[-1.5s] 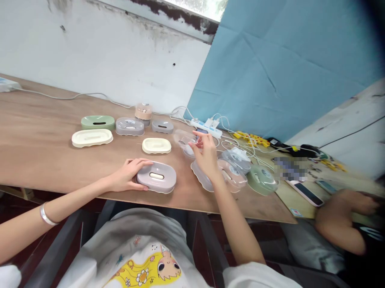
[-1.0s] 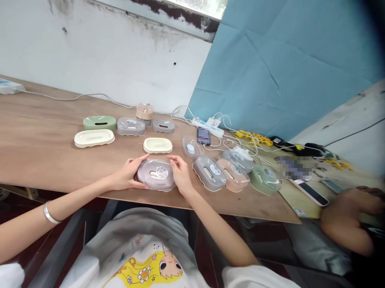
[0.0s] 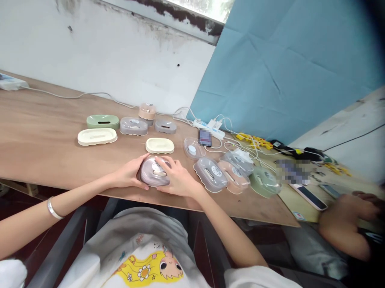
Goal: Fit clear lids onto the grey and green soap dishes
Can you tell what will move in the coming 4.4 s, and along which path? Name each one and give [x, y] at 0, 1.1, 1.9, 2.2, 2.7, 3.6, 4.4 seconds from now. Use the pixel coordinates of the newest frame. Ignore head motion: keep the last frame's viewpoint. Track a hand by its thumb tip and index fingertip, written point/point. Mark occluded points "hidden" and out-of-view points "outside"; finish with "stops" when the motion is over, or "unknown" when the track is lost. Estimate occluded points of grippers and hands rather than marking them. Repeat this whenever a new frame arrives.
grey slotted soap dish: [155, 173] [184, 139] stops
clear lid with sticker: [155, 168] [184, 136] stops
grey slotted soap dish: [166, 127] [163, 124] [152, 172] [143, 176] [116, 151] [137, 166] [161, 176]
cream soap dish tray: [160, 146] [136, 136] [155, 159] [144, 162] [162, 161] [138, 177] [162, 186]
left hand: [149, 188]/[152, 153] [129, 143]/[122, 149] [150, 170]/[146, 157] [142, 177]/[136, 164] [119, 162]/[105, 143] [133, 180]/[130, 171] [158, 191]/[161, 164]
right hand: [158, 190]/[155, 157] [163, 130]/[160, 123] [160, 167]/[158, 154] [153, 169]/[146, 159] [169, 166]/[167, 155] [160, 177]/[157, 158] [168, 164]/[160, 163]

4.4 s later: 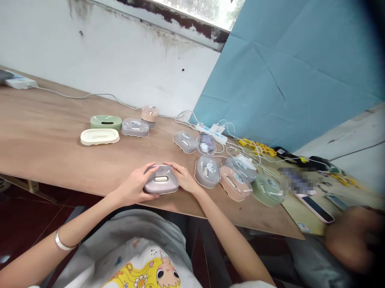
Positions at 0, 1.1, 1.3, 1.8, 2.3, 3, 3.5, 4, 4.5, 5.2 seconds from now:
grey slotted soap dish: [161, 180] [160, 180] [158, 182] [158, 185] [157, 184] [156, 182] [157, 182] [156, 183] [156, 183] [177, 146]
clear lid with sticker: [206, 142] [196, 145] [160, 176] [158, 180] [157, 179] [156, 177] [157, 177] [156, 179] [156, 178] [177, 143]
left hand: [157, 195]/[161, 168] [154, 196]/[153, 159] [155, 196]/[148, 154] [153, 199]/[155, 161] [154, 199]/[156, 165] [156, 198]/[154, 163] [154, 199]/[149, 156] [155, 200]/[155, 166] [155, 200]/[156, 167] [147, 181]/[145, 163]
right hand: [169, 168]/[160, 166] [207, 143]/[203, 139] [172, 170]/[164, 166] [165, 195]/[162, 188] [167, 197]/[151, 193] [156, 201]/[147, 177] [157, 200]/[147, 176] [156, 200]/[146, 177] [154, 200]/[147, 178] [165, 162]/[162, 159]

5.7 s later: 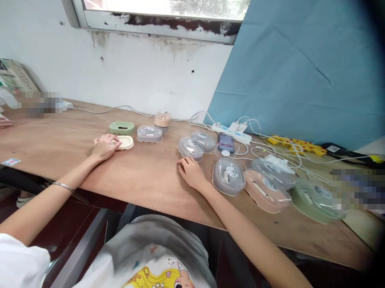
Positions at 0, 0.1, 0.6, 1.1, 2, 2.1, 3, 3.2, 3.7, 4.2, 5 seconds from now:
green slotted soap dish: [122, 128] [122, 127] [112, 126] [109, 128] [103, 123] [107, 123] [169, 166] [175, 156] [161, 164] [160, 169] [169, 186]
cream soap dish tray: [117, 142] [117, 142] [117, 142] [117, 142] [117, 142] [117, 142] [164, 176] [163, 172] [160, 174] [159, 179] [172, 200]
left hand: [120, 142]/[118, 142] [118, 138]/[117, 130] [118, 136]/[116, 131] [118, 137]/[115, 134] [117, 137]/[108, 123] [117, 140]/[110, 125] [160, 187]/[168, 162] [161, 175]/[165, 152] [156, 177]/[150, 152] [153, 183]/[155, 168] [162, 200]/[163, 172]
right hand: [180, 166]/[178, 165] [181, 166]/[178, 165] [181, 166]/[178, 165] [181, 166]/[178, 165] [181, 166]/[178, 165] [181, 166]/[178, 165] [179, 170]/[176, 162] [182, 159]/[181, 156] [175, 162]/[176, 150] [174, 171]/[172, 160] [238, 145]/[241, 141]

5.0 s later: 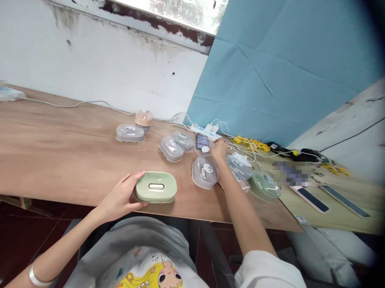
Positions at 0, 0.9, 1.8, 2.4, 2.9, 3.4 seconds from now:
green slotted soap dish: [156, 186] [156, 192] [156, 190] [155, 190] [155, 192] [160, 177]
clear lid with sticker: [205, 147] [156, 186] [156, 184] [156, 185] [155, 187] [160, 172]
left hand: [146, 200]/[146, 173] [147, 202]/[147, 173] [146, 202]/[145, 172] [146, 202]/[149, 174] [145, 202]/[150, 183] [145, 191]/[145, 169]
right hand: [212, 144]/[215, 141] [164, 207]/[157, 191] [163, 203]/[156, 196] [164, 202]/[156, 197] [162, 205]/[155, 194] [175, 186]/[175, 175]

